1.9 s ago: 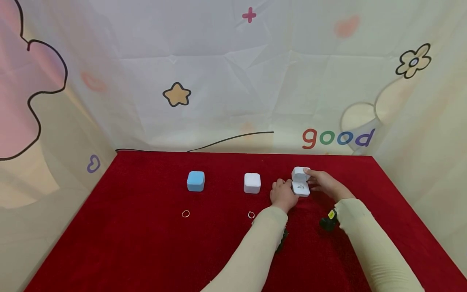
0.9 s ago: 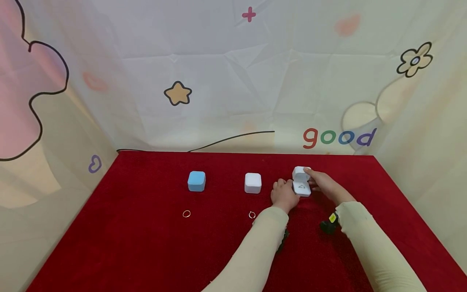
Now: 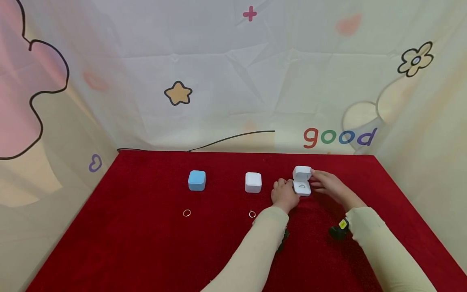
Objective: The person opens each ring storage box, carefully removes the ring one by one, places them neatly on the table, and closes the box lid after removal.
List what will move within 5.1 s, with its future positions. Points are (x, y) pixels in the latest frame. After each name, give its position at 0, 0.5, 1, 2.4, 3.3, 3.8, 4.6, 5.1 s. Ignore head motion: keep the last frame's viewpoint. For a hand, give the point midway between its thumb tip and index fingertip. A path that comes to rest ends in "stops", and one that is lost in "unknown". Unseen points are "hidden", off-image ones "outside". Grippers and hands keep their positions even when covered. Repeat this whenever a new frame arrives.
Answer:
right hand: (308, 169) (311, 172) (305, 181) stops

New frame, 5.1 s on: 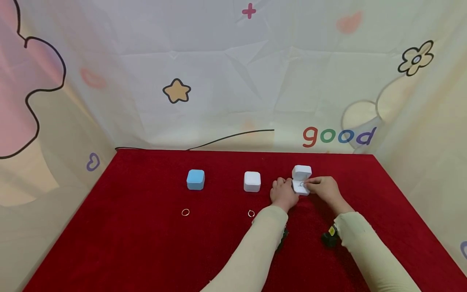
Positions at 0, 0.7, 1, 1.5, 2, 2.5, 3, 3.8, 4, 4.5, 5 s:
silver ring: (301, 184) (302, 184) (302, 184) (302, 183) (302, 182) (303, 183) (306, 183) (308, 185) (309, 186) (311, 190) (311, 195)
right hand: (302, 182) (302, 181) (302, 181) (302, 181) (302, 180) (303, 180) (306, 180) (309, 182) (309, 183) (310, 187) (310, 192)

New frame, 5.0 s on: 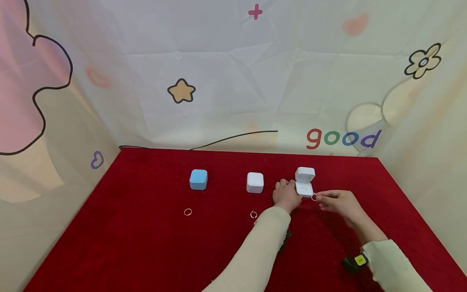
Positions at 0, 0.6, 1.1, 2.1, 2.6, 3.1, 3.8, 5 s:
silver ring: (314, 197) (314, 204) (314, 209) (314, 218) stops
right hand: (313, 194) (313, 202) (313, 206) (314, 214) stops

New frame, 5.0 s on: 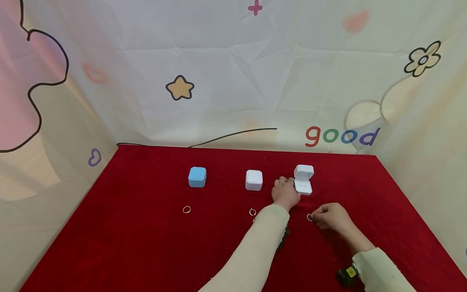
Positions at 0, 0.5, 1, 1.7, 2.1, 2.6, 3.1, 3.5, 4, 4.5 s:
right hand: (309, 213) (309, 214) (310, 212) (309, 209) (312, 205) (317, 193) (318, 179) (317, 175) (314, 171) (312, 168)

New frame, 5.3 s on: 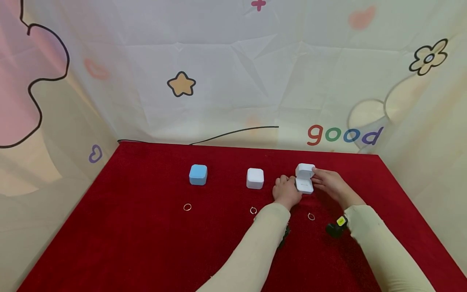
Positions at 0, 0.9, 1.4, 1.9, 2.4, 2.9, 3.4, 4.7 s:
right hand: (310, 166) (308, 169) (308, 170) (308, 171) (308, 172) (309, 174) (307, 175) (306, 179)

